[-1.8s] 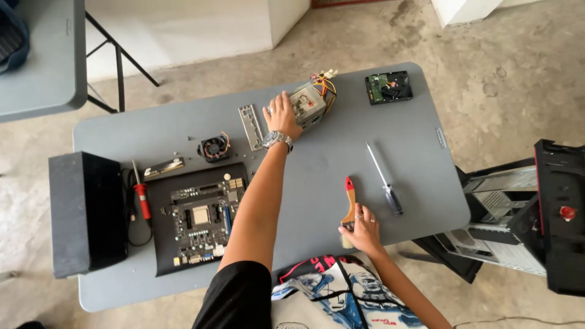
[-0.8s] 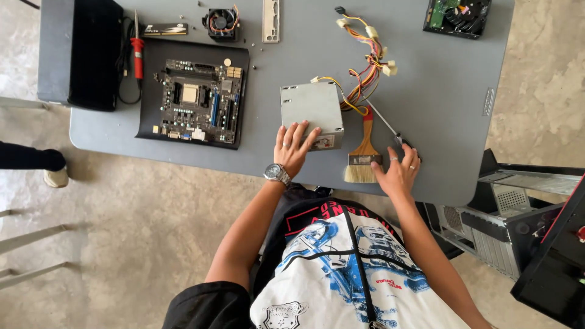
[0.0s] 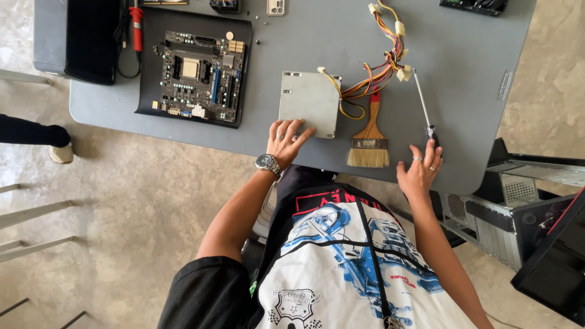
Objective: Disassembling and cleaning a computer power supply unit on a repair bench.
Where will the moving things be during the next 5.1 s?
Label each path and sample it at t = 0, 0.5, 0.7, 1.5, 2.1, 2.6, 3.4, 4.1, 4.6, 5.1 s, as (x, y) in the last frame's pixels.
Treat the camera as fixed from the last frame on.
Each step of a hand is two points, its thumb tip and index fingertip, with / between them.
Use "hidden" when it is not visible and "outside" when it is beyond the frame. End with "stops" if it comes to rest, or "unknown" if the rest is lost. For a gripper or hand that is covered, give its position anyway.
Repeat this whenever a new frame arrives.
gray power supply unit with cables: (309, 104) (306, 101) (306, 101) (308, 104) (305, 109) (306, 107) (320, 124) (337, 135) (344, 142) (342, 143)
clear-handled screwdriver: (428, 121) (428, 128) (445, 130) (419, 119) (415, 140) (405, 143) (432, 136) (400, 122) (409, 143) (420, 151)
left hand: (293, 132)/(314, 126) (265, 146)/(266, 140) (268, 150)/(271, 145) (318, 144)/(327, 104) (329, 108)/(327, 89) (327, 146)/(336, 87) (312, 89)/(298, 85) (321, 116)/(309, 118) (313, 113)/(315, 118) (316, 112)/(320, 117)
right hand: (401, 165)/(413, 147) (421, 161)/(437, 152) (452, 160)/(470, 149) (419, 126)/(417, 123) (416, 157)/(419, 156) (409, 155)/(411, 156) (419, 148)/(426, 153) (378, 111)/(373, 141) (375, 138)/(383, 158) (389, 141)/(387, 158)

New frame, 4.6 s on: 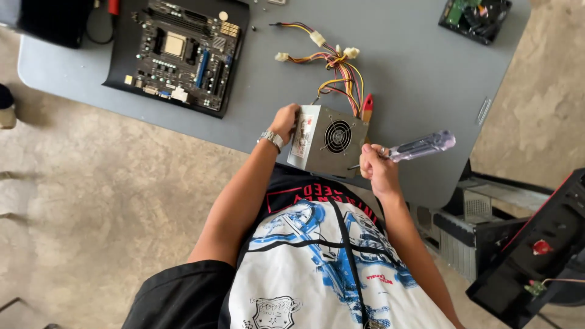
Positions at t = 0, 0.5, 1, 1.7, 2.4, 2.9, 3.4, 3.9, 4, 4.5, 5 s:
gray power supply unit with cables: (329, 141) (328, 142) (325, 130) (325, 125) (320, 131) (322, 130) stops
clear-handled screwdriver: (398, 154) (407, 163) (415, 145) (386, 117) (370, 114) (368, 94) (367, 99) (361, 105) (361, 95) (376, 90) (377, 100)
left hand: (302, 108)/(303, 113) (307, 108)/(310, 113) (306, 99)/(318, 90) (346, 118)/(348, 111) (344, 116)/(347, 115) (349, 120)/(353, 115) (348, 118)/(351, 115) (348, 121)/(354, 114) (348, 119)/(352, 115) stops
right hand: (366, 143)/(371, 164) (379, 148)/(375, 165) (415, 128)/(384, 135) (382, 98)/(356, 112) (359, 91)/(348, 109) (383, 88)/(382, 100) (404, 95)/(401, 106) (360, 120)/(368, 129) (359, 101)/(361, 113) (377, 96)/(376, 114) (364, 101)/(366, 112)

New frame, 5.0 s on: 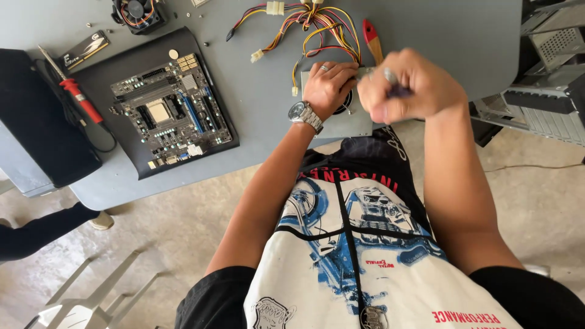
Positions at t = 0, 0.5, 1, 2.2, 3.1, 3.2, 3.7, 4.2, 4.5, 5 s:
clear-handled screwdriver: (388, 88) (388, 64) (404, 66) (414, 88) (430, 53) (444, 59) (444, 89) (428, 93) (429, 129) (433, 144)
left hand: (355, 76)/(355, 72) (360, 77)/(355, 71) (356, 78)/(358, 72) (370, 89)/(367, 64) (352, 81)/(354, 72) (355, 80)/(357, 71) (289, 98)/(289, 91) (355, 124)/(349, 105) (363, 115)/(359, 105) (362, 114)/(357, 108)
right hand: (374, 100)/(382, 105) (428, 21)/(404, 47) (402, 35)/(424, 33) (375, 93)/(398, 57) (428, 37)/(435, 50) (462, 20)/(465, 32) (453, 70)/(453, 80) (430, 86)/(436, 91) (430, 135)/(428, 138) (433, 157)/(427, 154)

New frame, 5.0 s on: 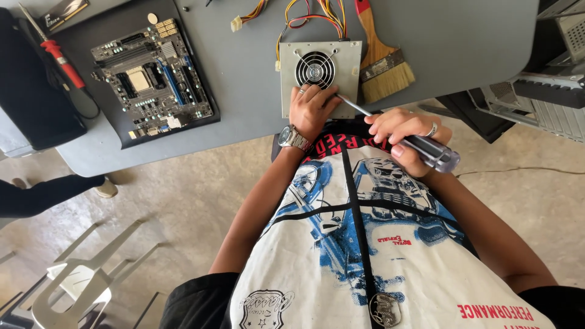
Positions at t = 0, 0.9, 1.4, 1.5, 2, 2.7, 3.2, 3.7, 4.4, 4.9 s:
gray power supply unit with cables: (320, 79) (323, 28) (315, 27) (320, 27) (323, 30) (323, 39) (318, 39) (322, 41) (322, 44) (326, 49)
clear-handled screwdriver: (395, 133) (352, 48) (326, 17) (341, 33) (359, 15) (350, 42) (356, 40) (327, 42) (366, 27) (376, 23)
left hand: (340, 97)/(336, 89) (344, 65)/(329, 66) (333, 51)/(331, 53) (333, 51)/(329, 51) (351, 47)/(342, 39) (347, 51)/(335, 29) (354, 51)/(341, 49) (334, 42)/(328, 33) (339, 55)/(332, 37) (335, 51)/(333, 48)
right hand: (393, 147)/(389, 143) (337, 76)/(340, 65) (310, 32)/outside (329, 49)/(326, 34) (393, 23)/(342, 31) (357, 5)/(334, 38) outside (326, 58)/(341, 16) (330, 35)/(342, 9) (343, 12)/(358, 7)

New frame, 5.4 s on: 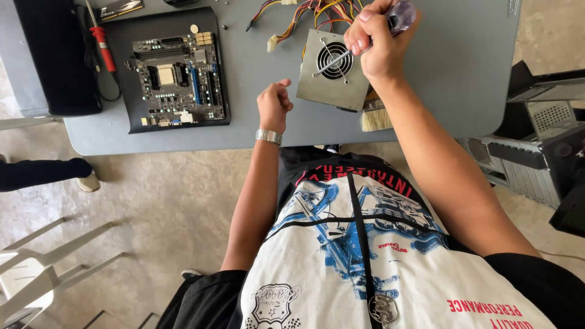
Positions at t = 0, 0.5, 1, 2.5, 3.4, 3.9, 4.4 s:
gray power supply unit with cables: (335, 70) (329, 71) (333, 75) (330, 71) (323, 65) (324, 59) (323, 56)
clear-handled screwdriver: (366, 42) (352, 46) (324, 53) (306, 56) (299, 32) (302, 36) (315, 45)
left hand: (282, 92)/(282, 93) (300, 83)/(308, 70) (307, 78)/(311, 54) (312, 72)/(310, 74) (320, 68)/(314, 65) (319, 73)/(319, 63) (313, 75)/(316, 69)
right hand: (363, 15)/(369, 29) (352, 19)/(361, 31) (319, 80)/(324, 64) (291, 78)/(309, 80) (304, 8)/(286, 21) (307, 43)/(299, 1) (297, 48)/(308, 41)

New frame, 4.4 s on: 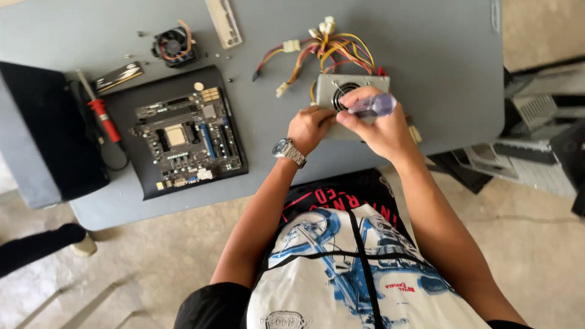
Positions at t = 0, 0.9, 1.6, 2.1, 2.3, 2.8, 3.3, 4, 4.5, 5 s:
gray power supply unit with cables: (352, 107) (340, 105) (340, 105) (336, 104) (340, 106) (350, 108) (361, 117) (358, 113) (358, 113) (370, 117)
clear-handled screwdriver: (358, 108) (394, 73) (390, 78) (385, 80) (389, 89) (391, 101) (396, 106) (395, 82) (373, 73) (360, 49)
left hand: (333, 118)/(334, 112) (291, 123)/(294, 128) (281, 114)/(284, 104) (312, 113)/(310, 96) (324, 99)/(322, 77) (318, 102)/(317, 80) (344, 98)/(345, 71) (337, 114)/(332, 89) (338, 113)/(330, 88) (345, 72)/(341, 82)
right hand: (341, 114)/(349, 104) (392, 58)/(404, 58) (385, 66)/(402, 65) (383, 70)/(400, 70) (389, 77)/(405, 78) (388, 94)/(403, 97) (380, 98)/(393, 100) (383, 75)/(399, 75) (360, 81)/(365, 72) (340, 62)/(348, 38)

